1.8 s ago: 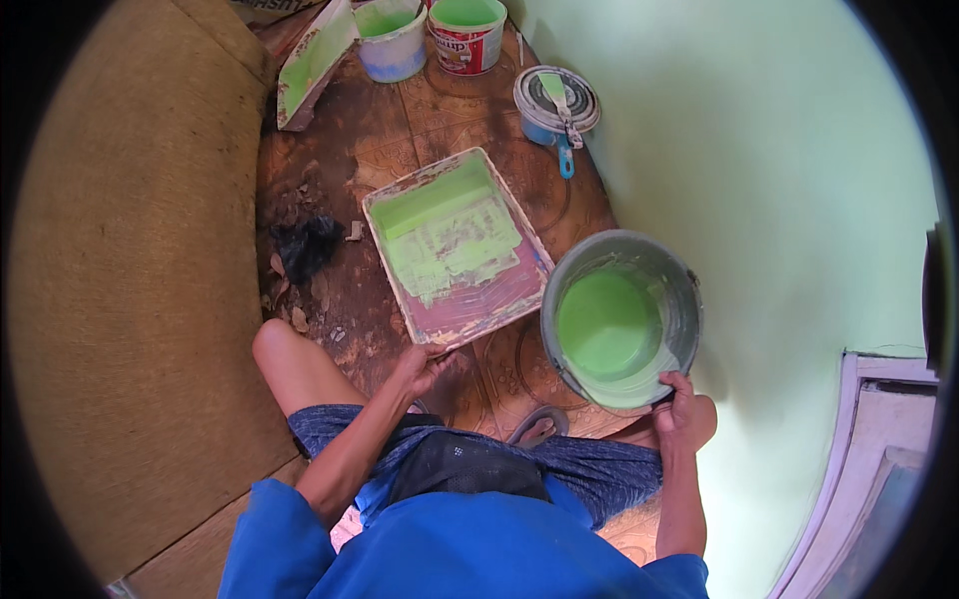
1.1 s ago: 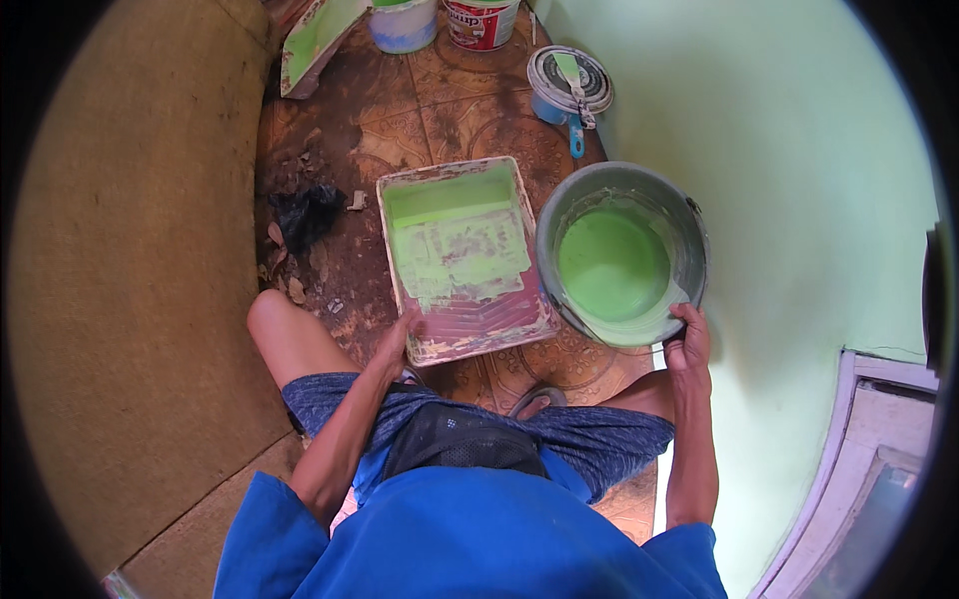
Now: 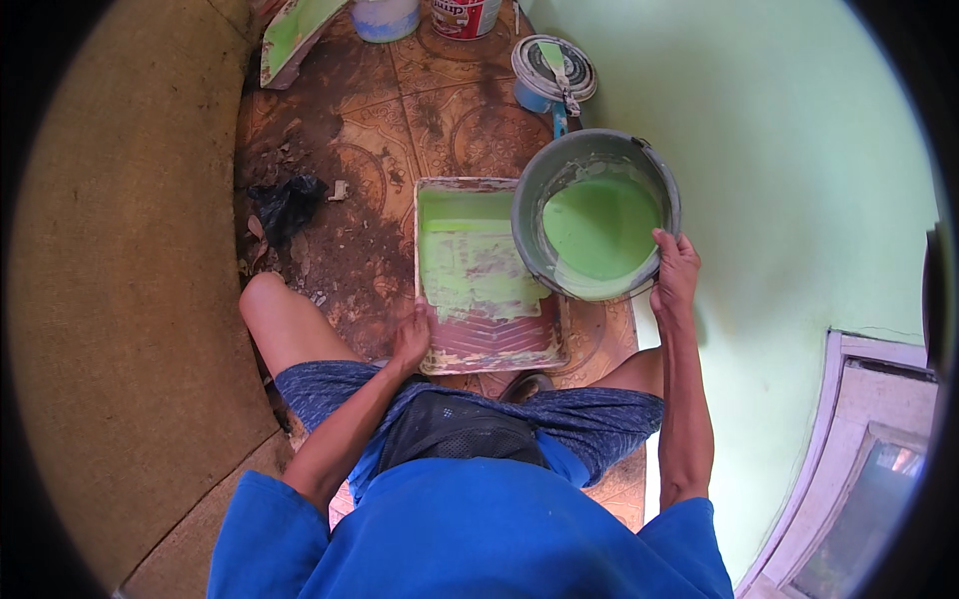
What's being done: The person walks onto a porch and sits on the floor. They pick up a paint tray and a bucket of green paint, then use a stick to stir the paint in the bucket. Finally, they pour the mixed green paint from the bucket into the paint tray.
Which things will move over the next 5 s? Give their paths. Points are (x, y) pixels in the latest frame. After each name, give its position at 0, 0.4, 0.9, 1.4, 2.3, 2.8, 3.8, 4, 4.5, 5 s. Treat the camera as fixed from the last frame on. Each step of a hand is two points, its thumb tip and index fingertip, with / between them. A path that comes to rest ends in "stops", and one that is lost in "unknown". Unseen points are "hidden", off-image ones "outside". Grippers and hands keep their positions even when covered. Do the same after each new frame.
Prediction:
grey bucket of green paint: (596, 216) (587, 211) (581, 209) (580, 207) (579, 204) (581, 201) (585, 193) (588, 191) (589, 187) (586, 180)
left hand: (421, 302)/(426, 318) (430, 300)/(432, 314) (432, 303)/(436, 319) (439, 301)/(445, 319) stops
right hand: (657, 230)/(659, 238) (642, 220)/(644, 231) (634, 211)/(637, 230) unknown

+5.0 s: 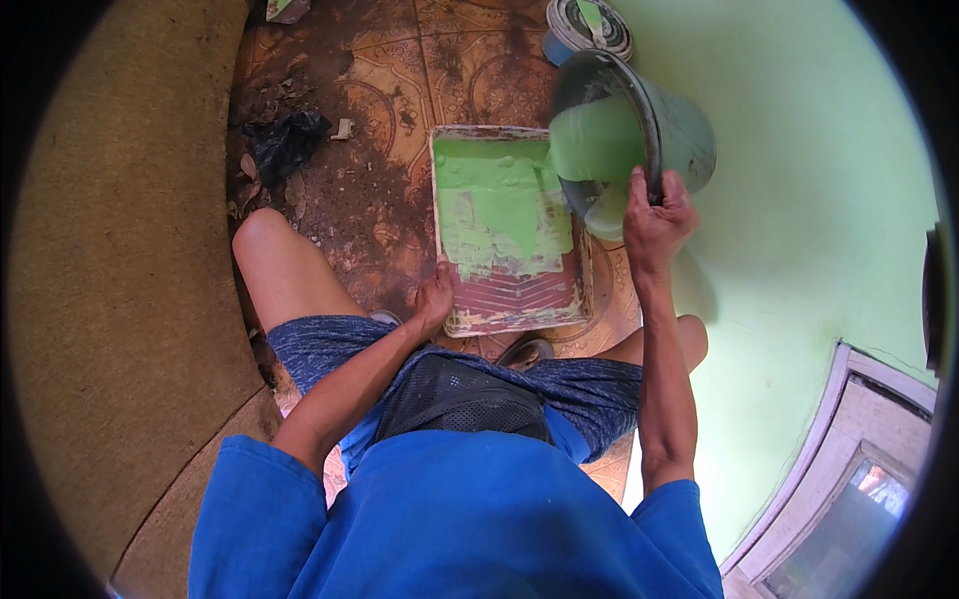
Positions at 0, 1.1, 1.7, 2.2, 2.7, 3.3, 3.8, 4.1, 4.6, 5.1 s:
pink paint tray with green paint: (508, 231) (511, 230) (509, 229) (510, 228) (514, 226) (504, 177) (492, 157) (496, 157) (502, 158) (504, 172)
grey bucket of green paint: (629, 145) (609, 148) (648, 192) (653, 223) (654, 228) (654, 245) (619, 278) (615, 286) (598, 295) (598, 295)
putty knife with green-coated blade: (596, 28) (596, 28) (596, 28) (596, 28) (596, 28) (596, 28) (596, 28) (596, 28) (608, 56) (620, 56)
left hand: (444, 255)/(445, 281) (442, 260)/(443, 284) (437, 260)/(443, 280) (434, 248)/(436, 263) (420, 239)/(434, 254) (412, 198)/(420, 211) (398, 173)/(409, 192) (397, 172)/(414, 188) (405, 174)/(425, 186) (423, 183)/(439, 191)
right hand: (641, 172)/(656, 196) (643, 185)/(652, 211) (706, 244)/(706, 242) (702, 280)/(703, 273) (703, 286)/(704, 276) (698, 308)/(698, 295) (646, 332)/(644, 322) (634, 332)/(643, 331) (614, 99)/(633, 100) (614, 85)/(630, 85)

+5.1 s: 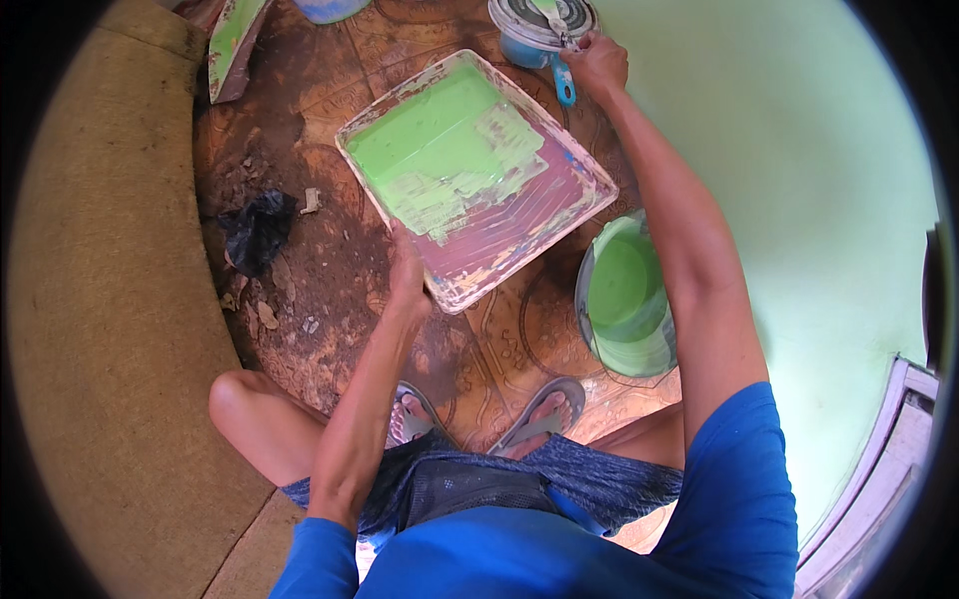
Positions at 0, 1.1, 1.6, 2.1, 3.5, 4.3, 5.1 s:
grey bucket of green paint: (631, 294) (631, 294) (639, 295) (636, 290) (600, 307) stops
putty knife with green-coated blade: (559, 25) (718, 276) (706, 343) (725, 335) (608, 204) (534, 8) (532, 7)
left hand: (396, 221)/(422, 227) (406, 230)/(437, 230) (402, 229)/(435, 226) (402, 230)/(433, 228) (226, 327)/(213, 312) (252, 454)/(203, 412) (192, 588)/(188, 571)
right hand: (563, 51)/(579, 46) (681, 372)/(692, 338) (644, 372)/(663, 371) (669, 368)/(677, 366) (617, 267)/(638, 265) (557, 16)/(585, 15) (665, 563)/(668, 564)

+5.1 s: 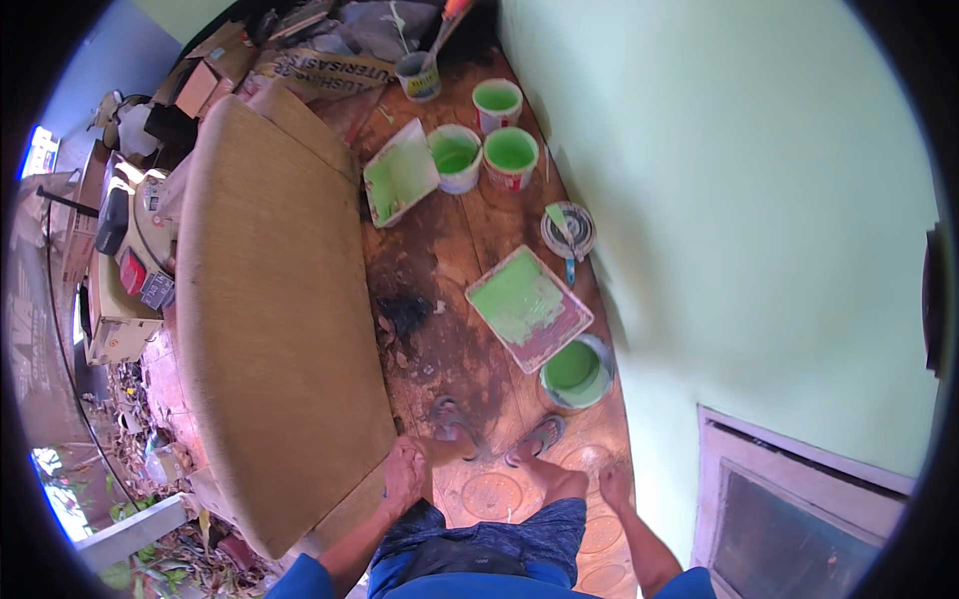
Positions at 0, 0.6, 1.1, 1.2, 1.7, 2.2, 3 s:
left hand: (423, 457)/(417, 453) (277, 364)/(260, 339) (208, 208)/(194, 193) (204, 161)/(190, 153) (222, 80)/(211, 82) (303, 158)/(310, 174) (262, 282)/(282, 309)
right hand: (602, 470)/(605, 475) (540, 501)/(547, 512) (534, 362)/(542, 371) (523, 314)/(530, 320) (540, 202)/(541, 207) (548, 262)/(549, 268) (357, 238)/(367, 254)

